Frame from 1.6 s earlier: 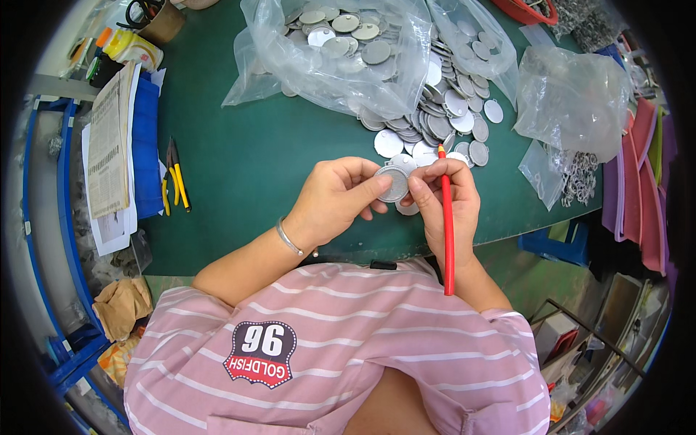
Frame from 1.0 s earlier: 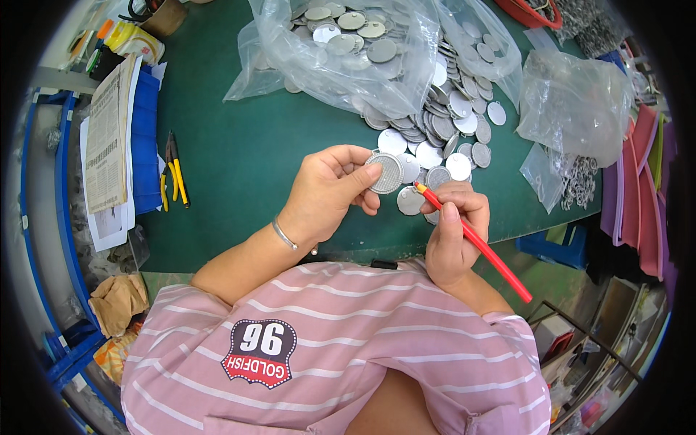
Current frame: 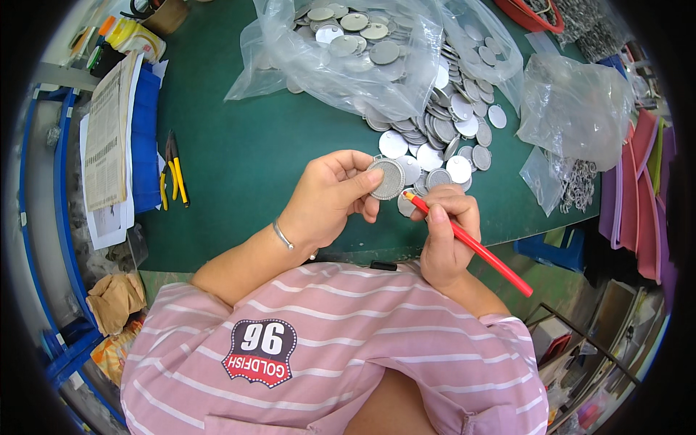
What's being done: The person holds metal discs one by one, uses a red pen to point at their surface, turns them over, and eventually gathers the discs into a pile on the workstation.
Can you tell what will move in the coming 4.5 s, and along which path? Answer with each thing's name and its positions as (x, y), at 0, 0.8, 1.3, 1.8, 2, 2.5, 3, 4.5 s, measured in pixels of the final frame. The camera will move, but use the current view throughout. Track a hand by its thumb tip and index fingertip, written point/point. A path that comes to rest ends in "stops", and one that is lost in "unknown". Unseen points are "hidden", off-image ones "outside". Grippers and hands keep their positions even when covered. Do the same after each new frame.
red pen: (469, 244) (450, 258) (448, 259) (451, 257) (452, 256) (454, 253) (455, 250) (433, 251)
left hand: (378, 170)/(383, 169) (376, 168)/(371, 164) (378, 174)/(372, 167) (377, 172)/(371, 165) (377, 168)/(370, 158) (379, 174)/(373, 164) (380, 176)/(374, 167) (373, 181)/(396, 182)
right hand: (433, 208)/(432, 208) (409, 223)/(415, 217) (405, 220)/(410, 217) (406, 219)/(410, 216) (407, 221)/(411, 219) (414, 216)/(418, 213) (415, 211)/(419, 207) (389, 218)/(397, 206)

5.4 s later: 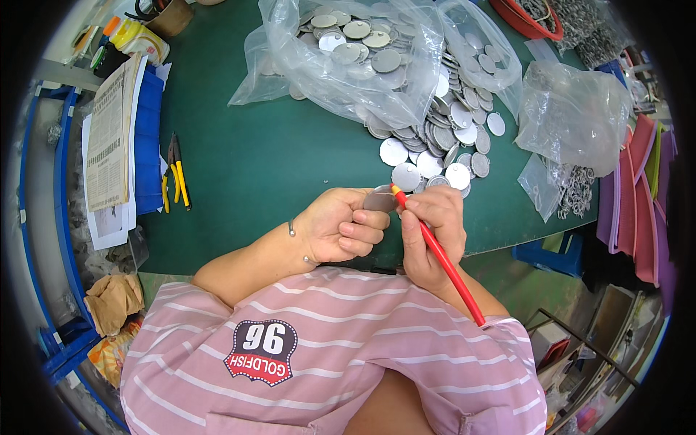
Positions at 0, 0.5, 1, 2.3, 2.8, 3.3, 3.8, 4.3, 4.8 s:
red pen: (440, 254) (447, 240) (489, 232) (466, 226) (466, 244) (463, 249) (461, 248) (462, 249) (458, 255)
silver metal disc: (394, 151) (394, 151) (394, 151) (389, 181) (378, 175) (376, 181) (380, 185) stops
left hand: (378, 194)/(393, 199) (384, 185)/(391, 179) (388, 150)/(391, 140) (388, 178)/(386, 170) (379, 172)/(378, 153) (376, 168)/(372, 159) (381, 173)/(378, 163) stops
right hand: (403, 212)/(412, 205) (423, 201)/(424, 189) (470, 186)/(475, 182) (445, 183)/(446, 156) (431, 210)/(432, 207) (424, 214)/(428, 212) (423, 213)/(426, 210) (424, 214)/(427, 214) (418, 219)/(422, 218)

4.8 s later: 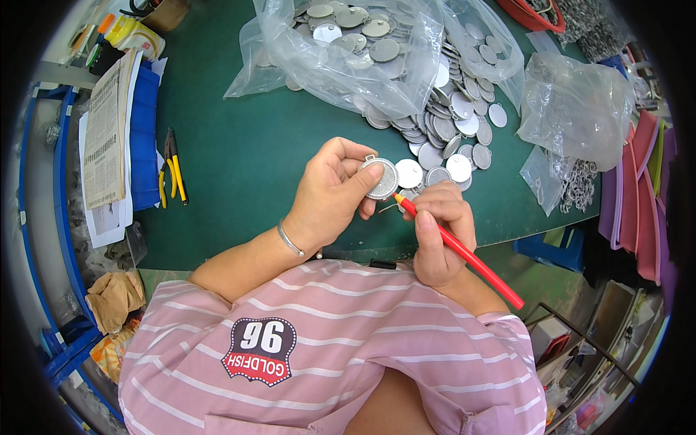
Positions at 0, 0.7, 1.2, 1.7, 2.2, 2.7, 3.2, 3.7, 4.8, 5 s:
red pen: (460, 249) (460, 251) (457, 251) (455, 250) (457, 214) (497, 212) (476, 212) (463, 224) (464, 255) (458, 255)
silver metal disc: (378, 178) (379, 175) (381, 174) (380, 173) (406, 169) hidden hidden hidden hidden hidden
silver metal disc: (409, 173) (409, 173) (409, 173) (409, 173) (409, 173) (409, 173) (405, 161) (395, 177) stops
left hand: (380, 165)/(373, 157) (374, 160)/(367, 156) (371, 158)/(367, 155) (371, 157)/(370, 150) (385, 173)/(388, 173) (370, 94)/(373, 91) (400, 158)/(400, 150) (389, 171)/(389, 165) (385, 173)/(382, 167) (387, 174)/(383, 169)
right hand: (419, 212)/(423, 210) (414, 214)/(420, 214) (413, 213)/(417, 212) (410, 210)/(414, 204) (424, 176)/(422, 158) (478, 172)/(466, 157) (451, 174)/(453, 158) (442, 185)/(443, 153) (425, 218)/(428, 219) (416, 218)/(421, 218)

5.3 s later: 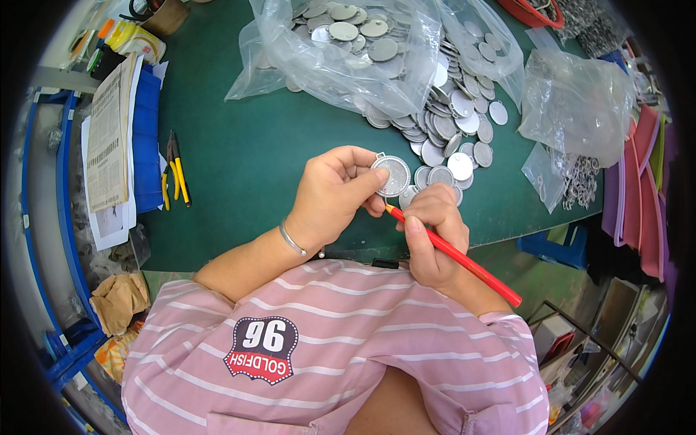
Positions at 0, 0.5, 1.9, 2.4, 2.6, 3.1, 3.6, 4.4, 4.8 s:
red pen: (455, 254) (469, 245) (461, 249) (460, 214) (471, 210) (468, 100) outside (270, 144) (202, 165)
silver metal disc: (390, 176) (387, 174) (388, 175) (404, 170) (404, 168) hidden hidden hidden hidden
large clear plastic bag of discs: (344, 52) (344, 52) (344, 52) (344, 52) (344, 52) (344, 52) (248, 10) (217, 34) (217, 34)
left hand: (385, 171)/(382, 167) (379, 167)/(384, 163) (377, 166)/(383, 164) (381, 167)/(385, 175) (380, 165)/(388, 170) (303, 53)/(251, 39) (163, 25)/(167, 8) (272, 170)/(267, 141) (267, 158)/(260, 137)
right hand: (409, 219)/(414, 218) (437, 208)/(438, 205) (426, 211)/(433, 202) (422, 177)/(426, 160) (445, 170)/(435, 159) (438, 62)/(465, 44) outside (366, 160)/(346, 124) (457, 99)/(458, 76)

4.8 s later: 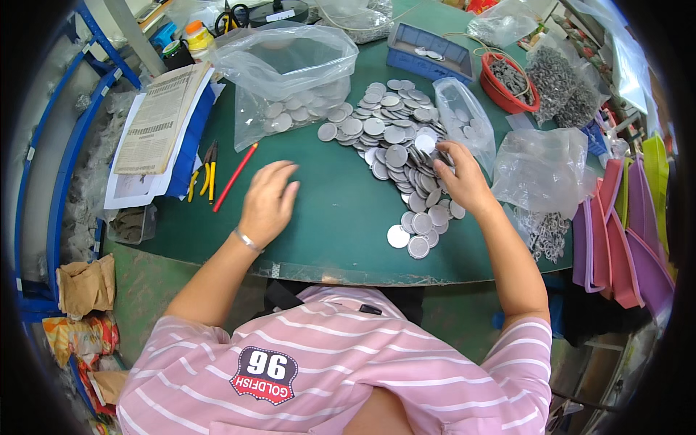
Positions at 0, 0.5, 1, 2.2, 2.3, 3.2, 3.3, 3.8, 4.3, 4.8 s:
small clear plastic bag: (465, 120) (465, 120) (465, 120) (465, 120) (465, 120) (498, 102) (494, 105) (479, 108) stops
pile of silver metal discs: (402, 150) (408, 154) (395, 160) (370, 188) (371, 188) (382, 191) (382, 191) (389, 194) (374, 197) (369, 198)
left hand: (292, 182)/(291, 164) (383, 129)/(375, 109) (360, 189)/(350, 145) (388, 87)/(387, 93) (381, 94)/(387, 109) (411, 107)/(412, 106) (430, 107)/(429, 100) (441, 123)/(443, 130) (417, 150)/(409, 159) (377, 199)/(379, 174)
right hand: (437, 162)/(439, 146) (434, 136)/(443, 122) (359, 192)/(363, 146) (397, 110)/(393, 102) (396, 127)/(390, 116) (508, 121)/(512, 117) (478, 132)/(483, 127) (448, 144)/(442, 134) (400, 185)/(394, 163) (399, 276)/(417, 207)

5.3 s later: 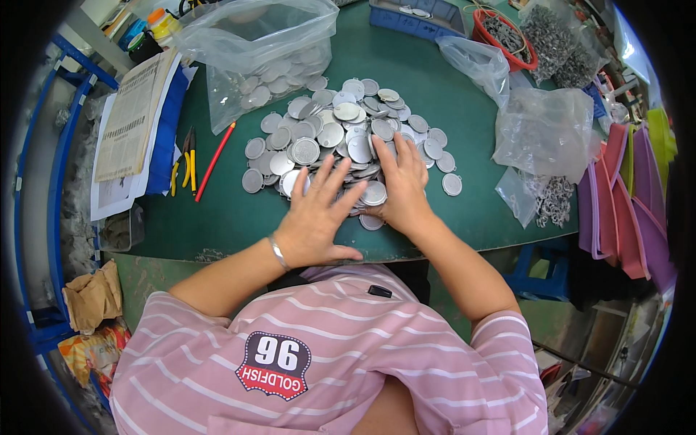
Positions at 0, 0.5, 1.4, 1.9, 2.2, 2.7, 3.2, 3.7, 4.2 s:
red pen: (214, 162) (214, 162) (214, 162) (214, 162) (214, 162) (214, 162) (214, 162) (209, 169) (404, 148)
large clear plastic bag of discs: (259, 54) (259, 54) (259, 54) (259, 54) (265, 47) (262, 34) (258, 61) stops
small clear plastic bag: (478, 66) (478, 66) (436, 54) (431, 71) stops
pile of silver metal discs: (343, 147) (339, 146) (337, 142) (317, 145) stops
left hand: (355, 252)/(363, 179) (368, 239)/(376, 186) (360, 237)/(366, 200) (208, 42)/(216, 79) (238, 33)/(244, 36) (214, 41)/(228, 30) (206, 55)/(184, 41) (220, 164)/(215, 161) (303, 133)/(310, 121)
right hand: (363, 210)/(375, 144) (419, 136)/(419, 129) (464, 62)/(458, 60) (334, 14)/(340, 19) (309, 66)/(313, 67) (335, 11)/(318, 20) (302, 43)/(290, 30) (362, 117)/(357, 109) (393, 153)/(398, 140)

